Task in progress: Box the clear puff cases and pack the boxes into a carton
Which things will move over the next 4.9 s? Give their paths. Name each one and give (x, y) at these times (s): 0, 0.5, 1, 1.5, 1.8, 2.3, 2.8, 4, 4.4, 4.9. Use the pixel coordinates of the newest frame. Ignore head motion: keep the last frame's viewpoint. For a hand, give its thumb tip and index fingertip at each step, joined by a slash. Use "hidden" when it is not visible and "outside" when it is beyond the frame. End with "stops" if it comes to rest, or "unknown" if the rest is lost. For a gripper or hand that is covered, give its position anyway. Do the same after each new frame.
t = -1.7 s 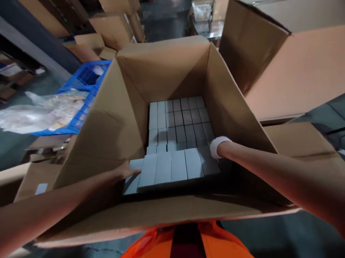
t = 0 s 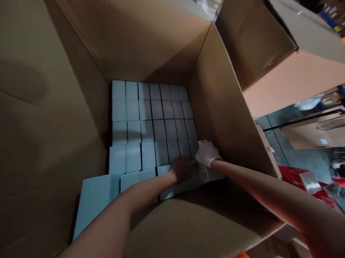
small printed puff case box: (209, 171) (211, 177) (209, 170) (208, 181) (209, 181) (208, 181) (211, 170) hidden (172, 122) (176, 123)
small pale blue box: (97, 203) (97, 203) (97, 203) (97, 203) (97, 203) (97, 203) (97, 203) (127, 195) (133, 192) (133, 192)
left hand: (192, 175)/(195, 165) (187, 175)/(189, 166) (192, 157)/(196, 152) (187, 157)/(193, 152) (191, 155)/(194, 151) (196, 158)/(199, 155) (189, 154)/(194, 148) (123, 186)/(123, 172) (163, 195)/(169, 180) (161, 190)/(168, 177)
right hand: (197, 153)/(200, 147) (202, 162)/(204, 157) (195, 153)/(198, 149) (201, 166)/(202, 164) (201, 167)/(202, 160) (204, 176)/(206, 162) (206, 163)/(206, 151) unknown

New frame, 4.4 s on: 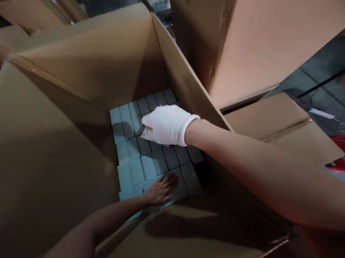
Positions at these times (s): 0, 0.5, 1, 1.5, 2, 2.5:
large open cardboard carton: (137, 147) (137, 147) (101, 174) (125, 204) (122, 221) (158, 169)
row of small pale blue boxes: (167, 188) (162, 189) (162, 189) (162, 189) (162, 189) (168, 201)
left hand: (172, 200)/(177, 185) (164, 197)/(171, 183) outside outside (172, 226)/(171, 202) (196, 198)/(202, 187)
right hand: (149, 127)/(150, 127) (148, 119)/(144, 114) (190, 213)/(212, 210) (244, 253)/(263, 255) outside outside

